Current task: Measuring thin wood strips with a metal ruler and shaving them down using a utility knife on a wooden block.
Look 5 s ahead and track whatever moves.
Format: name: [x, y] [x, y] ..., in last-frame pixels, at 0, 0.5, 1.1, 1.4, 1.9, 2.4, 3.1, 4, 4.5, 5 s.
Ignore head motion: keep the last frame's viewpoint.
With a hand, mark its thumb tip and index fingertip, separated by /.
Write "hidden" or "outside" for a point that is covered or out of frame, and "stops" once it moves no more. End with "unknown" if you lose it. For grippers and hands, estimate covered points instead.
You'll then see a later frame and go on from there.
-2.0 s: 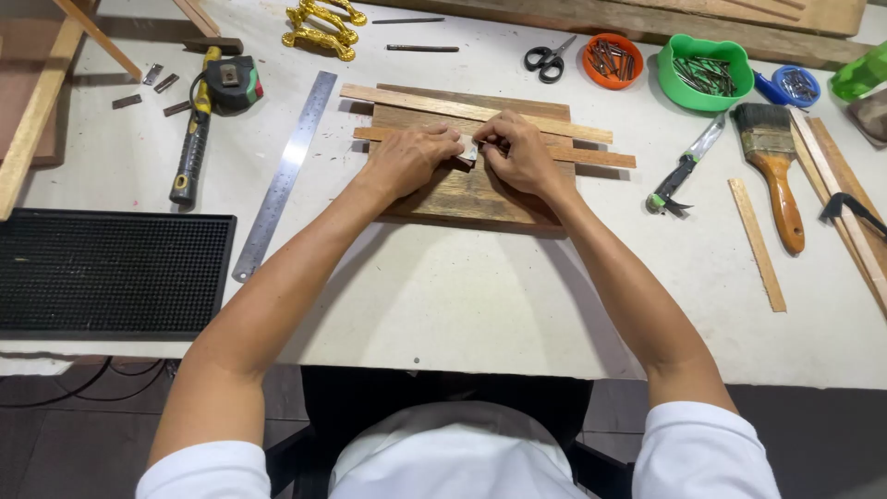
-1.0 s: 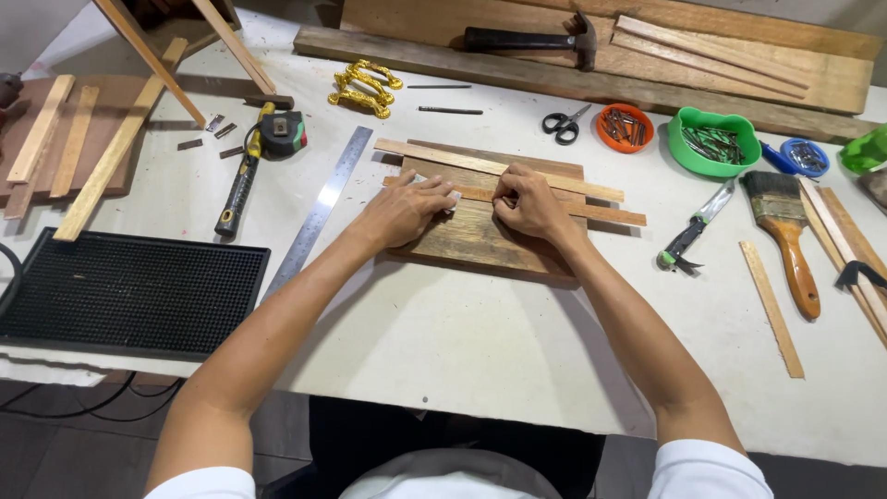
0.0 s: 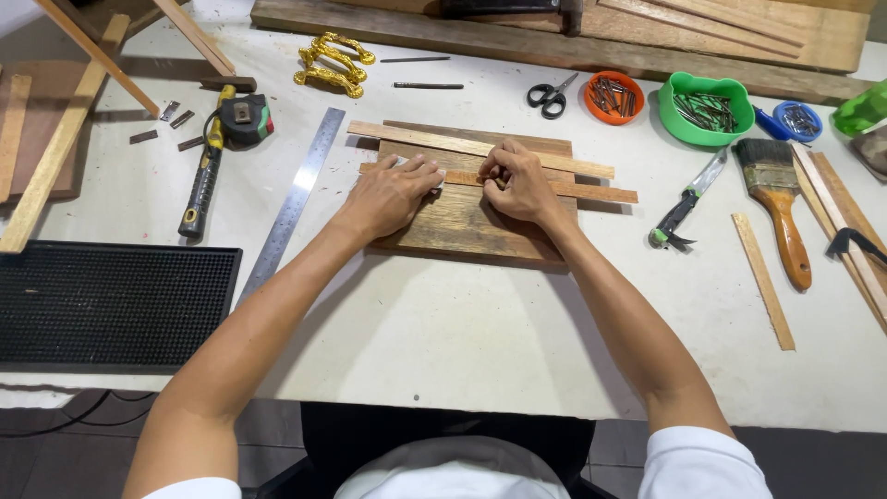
reddish thin wood strip: [493, 182] [501, 180] [492, 180] [496, 183] [484, 184] [474, 182] [477, 185] [485, 176] [461, 167] [452, 181]
folded piece of sandpaper: [427, 177] [439, 173] [444, 168] [406, 182] [452, 183] [337, 167] [278, 193] [249, 189] stops
left hand: [432, 193]/[442, 177] [441, 193]/[456, 179] [455, 199]/[475, 186] [400, 197]/[416, 182] [447, 192]/[463, 180] [328, 170]/[342, 163] [285, 199]/[277, 165] [477, 178]/[468, 170] [444, 161]/[440, 166] [442, 181]/[438, 172]
right hand: [490, 181]/[489, 179] [492, 183]/[492, 181] [476, 178]/[483, 173] [481, 189]/[496, 185] [478, 188]/[479, 182] [448, 172]/[453, 168] [301, 243]/[291, 199] [545, 185]/[545, 178] [531, 174]/[539, 174] [541, 192]/[539, 182]

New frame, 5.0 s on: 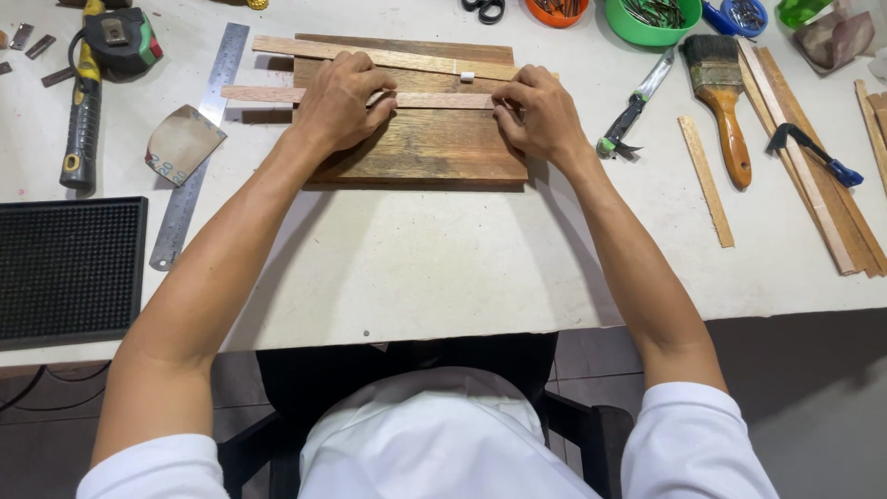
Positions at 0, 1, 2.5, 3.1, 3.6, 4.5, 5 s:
steel ruler: [200, 150] [200, 150] [198, 144] [201, 146] [209, 154] [170, 113] [374, 81]
reddish thin wood strip: [402, 100] [326, 121] stops
left hand: [392, 102]/[386, 92] [212, 124]/[177, 84] [220, 159]/[190, 138] [226, 162]/[201, 155] [227, 168]/[200, 154] [195, 135]/[185, 109] [380, 107]/[376, 85]
right hand: [500, 108]/[499, 97] [243, 110]/[222, 83] [228, 134]/[214, 117] [231, 124]/[198, 120] [243, 132]/[203, 118] [208, 98]/[171, 59] [399, 78]/[382, 36]

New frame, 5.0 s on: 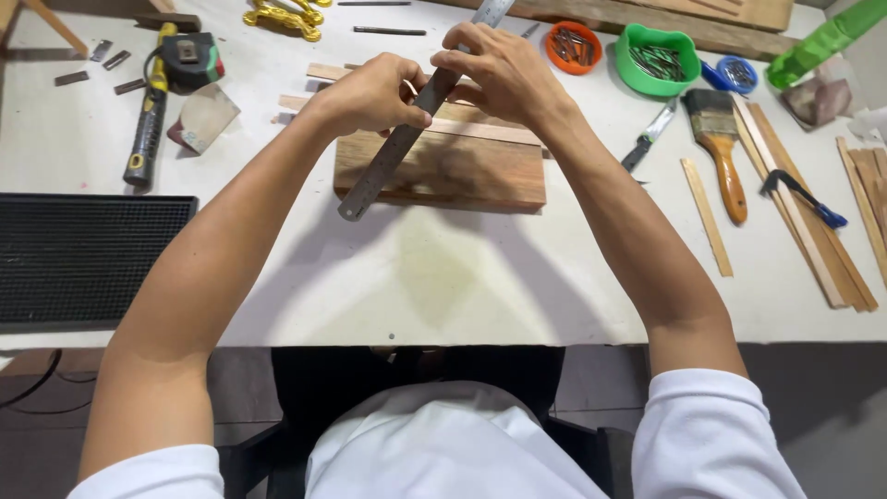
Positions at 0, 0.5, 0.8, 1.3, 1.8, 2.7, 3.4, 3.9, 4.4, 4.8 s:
steel ruler: [431, 94] [491, 97] [487, 108] [497, 124] [472, 116] [468, 119] [474, 116] stops
small white chalk piece: [505, 109] [505, 109] [505, 109] [505, 109] [505, 109] [505, 109] [497, 99] [498, 128] [493, 133] [499, 125]
left hand: [428, 120]/[425, 102] [490, 100]/[488, 100] [489, 125]/[496, 87] [490, 142]/[498, 113] [478, 132]/[481, 107] [471, 124]/[477, 110] [470, 121]/[474, 107] stops
right hand: [445, 97]/[437, 61] [502, 108]/[496, 72] [515, 127]/[516, 91] [538, 152]/[545, 113] [572, 123]/[574, 123] [572, 119]/[574, 119] [500, 100]/[503, 100] [502, 130]/[505, 130] [500, 133]/[498, 130] [502, 127]/[498, 119]

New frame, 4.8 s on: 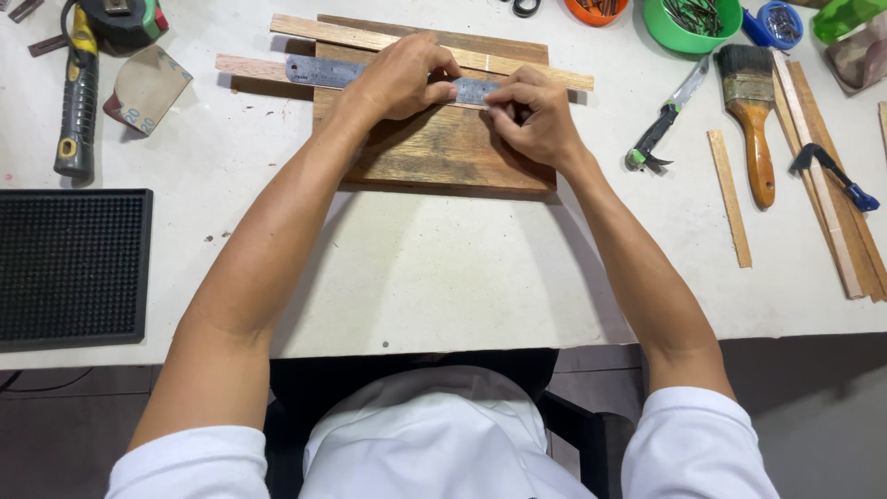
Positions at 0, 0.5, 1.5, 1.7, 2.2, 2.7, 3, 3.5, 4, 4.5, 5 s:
steel ruler: [457, 89] [435, 46] [451, 137] [452, 135] [453, 134] [452, 134] [452, 134] [451, 135] [454, 131] [514, 135] [599, 148]
small white chalk piece: [489, 107] [504, 102] [478, 94] [474, 94] [471, 112] [472, 96] [472, 108] [465, 114] hidden hidden hidden
left hand: [458, 96]/[454, 78] [429, 42]/[433, 45] [462, 93]/[451, 90] [463, 92]/[452, 87] [463, 89]/[453, 88] [462, 88]/[451, 89] [462, 89]/[450, 86] [460, 89]/[449, 86] [464, 91]/[457, 81] [535, 97]/[532, 90] [637, 112]/[618, 102]
right hand: [493, 108]/[488, 99] [503, 105]/[501, 95] [481, 97]/[481, 90] [479, 98]/[478, 93] [478, 113]/[472, 109] [476, 97]/[474, 92] [480, 109]/[476, 104] [475, 114]/[471, 110] [477, 124]/[475, 113] [580, 146]/[584, 143] [656, 136]/[654, 91]

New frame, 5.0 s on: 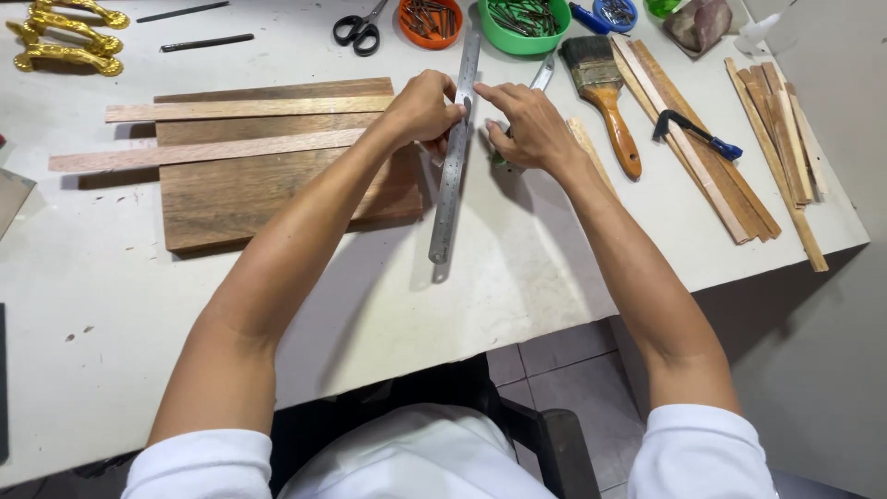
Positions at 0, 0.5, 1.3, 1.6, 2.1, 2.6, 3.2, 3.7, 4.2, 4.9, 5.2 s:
reddish thin wood strip: [236, 150] [236, 150] [252, 146] [253, 142] [258, 126] [245, 114] [234, 136] stops
pale yellow thin wood strip: [284, 107] [284, 107] [284, 107] [284, 107] [284, 107] [281, 99] [278, 105] [148, 98] outside outside outside
left hand: [464, 106]/[451, 100] [484, 114]/[465, 109] [353, 128]/[340, 130] [301, 145]/[291, 147] [308, 129]/[303, 120] [299, 116]/[294, 106] [291, 109]/[283, 103] [149, 96]/[137, 95] outside outside outside
right hand: [493, 124]/[477, 84] [500, 118]/[485, 107] [371, 139]/[363, 123] [348, 142]/[347, 130] [360, 126]/[360, 118] [352, 116]/[348, 97] [352, 102]/[354, 94] [225, 65]/[207, 46] outside outside outside

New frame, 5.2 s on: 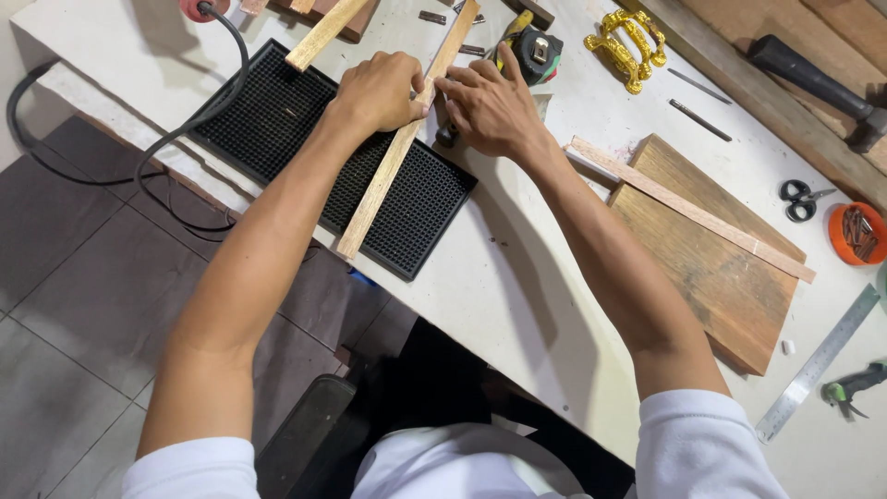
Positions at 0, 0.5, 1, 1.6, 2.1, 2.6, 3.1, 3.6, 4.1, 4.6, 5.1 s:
reddish thin wood strip: [690, 208] [690, 208] [679, 187] [673, 170] [743, 180] [693, 211] [657, 168] [687, 157] [715, 158] [690, 182] [696, 190]
pale yellow thin wood strip: [417, 111] [407, 90] [407, 90] [407, 90] [407, 90] [407, 90] [407, 90] [407, 90] [407, 90] hidden hidden
left hand: [424, 114]/[413, 90] [522, 123]/[531, 92] [694, 194]/[689, 170] [724, 203]/[715, 191] [781, 191]/[768, 186] [738, 192]/[741, 194] [706, 187]/[704, 175] [723, 196]/[726, 182] [747, 205]/[739, 195] [697, 200]/[696, 197] [766, 279]/[776, 265]
right hand: [453, 100]/[440, 80] [561, 132]/[558, 92] [728, 213]/[737, 185] [769, 223]/[778, 219] [832, 222]/[870, 197] [763, 222]/[802, 194] [740, 220]/[757, 206] [770, 235]/[791, 228] [791, 241]/[802, 247] [758, 250]/[758, 243] [835, 313]/[840, 305]

